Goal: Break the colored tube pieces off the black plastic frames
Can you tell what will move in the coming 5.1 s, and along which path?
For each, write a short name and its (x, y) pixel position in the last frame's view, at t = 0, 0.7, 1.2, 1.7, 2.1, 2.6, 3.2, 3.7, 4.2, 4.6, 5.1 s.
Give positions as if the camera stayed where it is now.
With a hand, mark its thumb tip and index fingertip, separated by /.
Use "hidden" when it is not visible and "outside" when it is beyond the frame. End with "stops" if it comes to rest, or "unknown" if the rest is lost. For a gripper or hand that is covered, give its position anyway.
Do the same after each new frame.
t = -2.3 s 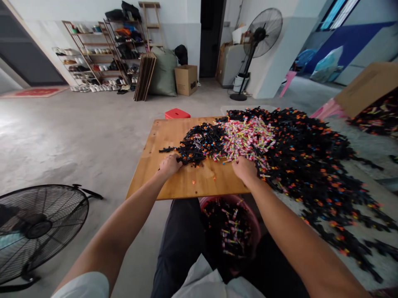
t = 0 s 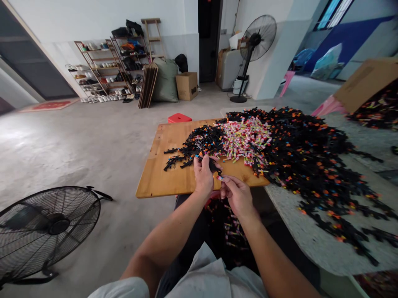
black plastic toy gun frame: (211, 165) (213, 165) (216, 168) (214, 171) (228, 211) hidden hidden hidden hidden hidden hidden
pink and white tube: (223, 180) (224, 180) (229, 181) (229, 183) (242, 209) hidden hidden hidden hidden hidden hidden
black plastic toy gun frame: hidden hidden hidden hidden hidden (196, 159) (188, 161) (210, 170) (218, 172) (220, 175) (221, 176)
pink and white tube: hidden hidden hidden hidden hidden hidden (227, 159) (221, 168) (233, 171) (235, 174) (237, 177)
left hand: (208, 154)/(206, 159) (211, 153)/(209, 160) (225, 174)/(218, 164) (230, 184)/(231, 180) (197, 184)/(197, 184) (201, 159)/(198, 157) (192, 155)/(190, 154) (218, 174)/(213, 172) (225, 178)/(226, 174) (228, 177)/(229, 185) (228, 179)/(231, 187)
right hand: (224, 178)/(222, 181) (226, 179)/(225, 183) (231, 181)/(230, 182) (231, 181)/(229, 183) (241, 208)/(241, 211) (230, 167)/(229, 169) (225, 161)/(225, 160) (224, 168)/(229, 169) (236, 171)/(233, 169) (238, 176)/(233, 174) (240, 177)/(234, 176)

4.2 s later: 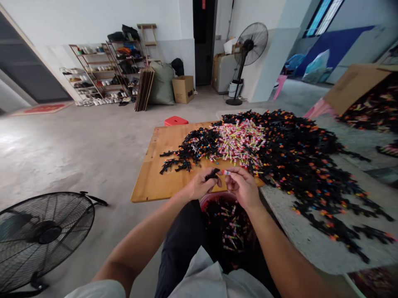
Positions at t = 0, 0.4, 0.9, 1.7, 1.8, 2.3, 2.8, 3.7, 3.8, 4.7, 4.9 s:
black plastic toy gun frame: (213, 175) (214, 177) (216, 178) (215, 188) (216, 187) hidden hidden hidden hidden hidden hidden
pink and white tube: (227, 173) (229, 176) (231, 179) (227, 185) (228, 185) hidden hidden hidden hidden hidden hidden
black plastic toy gun frame: hidden hidden hidden hidden hidden (183, 163) (184, 162) (209, 177) (211, 177) stops
pink and yellow tube: hidden hidden hidden hidden hidden hidden (227, 156) (214, 165) (220, 170) (226, 177) (226, 177)
left hand: (220, 180)/(221, 176) (222, 179)/(224, 187) (222, 181)/(225, 189) (227, 194)/(225, 199) (226, 195)/(225, 192) (186, 163)/(181, 165) (188, 163)/(185, 163) (208, 187)/(216, 176) (210, 186)/(217, 177) (218, 183)/(220, 181) (218, 183)/(220, 183)
right hand: (230, 173)/(228, 171) (232, 178)/(228, 176) (234, 179)/(229, 178) (226, 185)/(225, 186) (227, 185)/(225, 186) (235, 218)/(235, 221) (225, 157)/(228, 158) (219, 169)/(222, 168) (220, 170)/(221, 169) (221, 178)/(220, 177) (222, 178)/(221, 177)

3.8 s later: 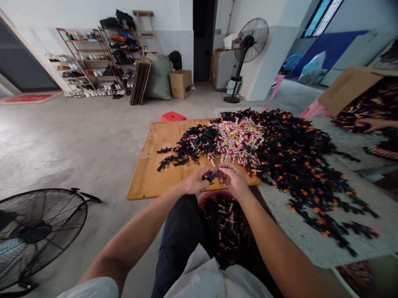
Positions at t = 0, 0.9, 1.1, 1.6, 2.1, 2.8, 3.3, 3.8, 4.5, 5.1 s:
black plastic toy gun frame: (211, 175) (210, 178) (211, 178) (212, 180) (213, 182) (218, 195) hidden hidden hidden hidden
pink and yellow tube: (221, 169) (227, 175) (227, 176) (227, 179) (228, 182) (232, 197) (224, 209) hidden hidden hidden
black plastic toy gun frame: hidden hidden hidden hidden hidden hidden (182, 159) (181, 160) (206, 166) (208, 168)
pink and white tube: hidden hidden hidden hidden hidden hidden hidden (212, 163) (213, 179) (216, 181)
left hand: (210, 184)/(217, 175) (218, 182)/(220, 180) (218, 181)/(220, 181) (219, 184)/(220, 186) (221, 186)/(222, 182) (228, 200)/(231, 199) (184, 161)/(183, 158) (187, 164)/(184, 164) (205, 152)/(205, 158) (208, 153)/(209, 156)
right hand: (221, 169)/(222, 168) (221, 177)/(220, 175) (222, 177)/(221, 175) (224, 179)/(222, 177) (224, 182)/(222, 181) (228, 196)/(226, 196) (222, 205)/(225, 207) (211, 163)/(212, 166) (214, 181)/(212, 179) (218, 183)/(216, 182)

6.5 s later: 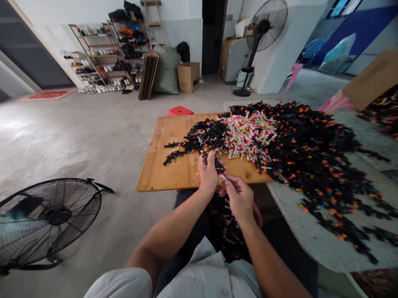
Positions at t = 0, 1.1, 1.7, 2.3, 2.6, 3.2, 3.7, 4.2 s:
black plastic toy gun frame: (218, 165) (226, 197) hidden hidden hidden hidden hidden hidden
pink and white tube: (223, 178) (239, 198) hidden hidden hidden hidden hidden hidden
black plastic toy gun frame: hidden hidden (182, 152) (201, 163) (216, 174) (219, 173) (219, 175) (219, 179)
pink and white tube: hidden hidden (231, 154) (227, 163) (225, 171) (232, 176) (232, 178) (229, 179)
left hand: (212, 150)/(213, 157) (189, 160)/(189, 161) (185, 157)/(184, 152) (207, 168)/(208, 161) (217, 181)/(222, 174) (225, 177)/(224, 176) (229, 182)/(228, 173) (228, 183)/(224, 181)
right hand: (225, 180)/(223, 178) (239, 196)/(239, 197) (229, 157)/(230, 160) (222, 164)/(222, 166) (224, 172)/(222, 170) (234, 176)/(232, 175) (234, 180)/(230, 177) (231, 179)/(228, 177)

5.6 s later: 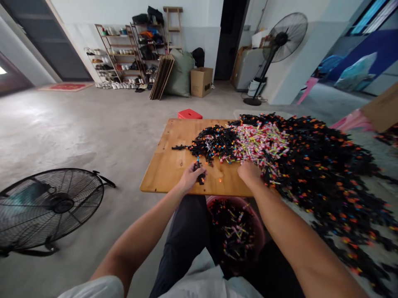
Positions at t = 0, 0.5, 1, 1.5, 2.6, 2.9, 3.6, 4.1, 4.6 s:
black plastic toy gun frame: (200, 171) (208, 170) (211, 171) (223, 188) hidden hidden hidden hidden hidden
pink and white tube: (243, 164) (218, 185) (219, 187) (237, 201) hidden hidden hidden hidden hidden
black plastic toy gun frame: hidden hidden hidden hidden hidden (199, 162) (209, 171) (221, 179) (227, 181)
pink and white tube: hidden hidden hidden hidden hidden (239, 167) (242, 168) (242, 167) (237, 182)
left hand: (207, 169)/(202, 169) (210, 156)/(205, 163) (209, 157)/(207, 164) (214, 171)/(211, 180) unknown
right hand: (242, 167)/(244, 166) (218, 188)/(217, 187) (220, 192)/(218, 190) (238, 203)/(237, 205) (247, 164)/(250, 162) (243, 170)/(243, 166) (244, 171)/(243, 170) (244, 169)/(244, 170) (239, 186)/(233, 181)

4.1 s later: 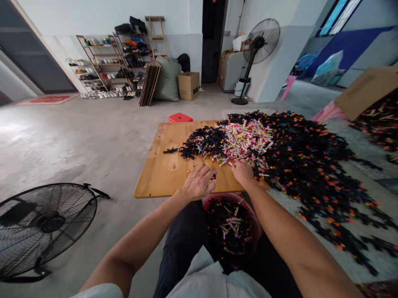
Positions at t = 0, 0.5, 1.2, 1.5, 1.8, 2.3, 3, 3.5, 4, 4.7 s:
black plastic toy gun frame: (211, 176) (217, 178) (221, 185) (223, 196) hidden hidden hidden hidden hidden hidden
pink and white tube: (232, 164) (226, 178) (229, 186) (232, 196) (235, 213) hidden hidden hidden hidden hidden
black plastic toy gun frame: hidden hidden hidden hidden hidden hidden (220, 173) (225, 182) (226, 188) (230, 190)
pink and yellow tube: hidden hidden hidden hidden hidden (229, 164) (234, 178) (237, 180) (237, 188) hidden
left hand: (216, 180)/(217, 175) (221, 182)/(220, 177) (225, 191)/(225, 183) (227, 200)/(229, 195) (218, 185)/(220, 173) (223, 158)/(226, 148) (225, 179)/(228, 175) (234, 190)/(227, 188) (235, 195)/(231, 190) (235, 197)/(236, 194)
right hand: (234, 166)/(234, 166) (228, 181)/(223, 177) (231, 186)/(234, 193) (232, 197)/(237, 202) (234, 216)/(237, 222) (230, 167)/(229, 168) (234, 175)/(233, 179) (237, 180)/(237, 189) (238, 185)/(243, 199) unknown

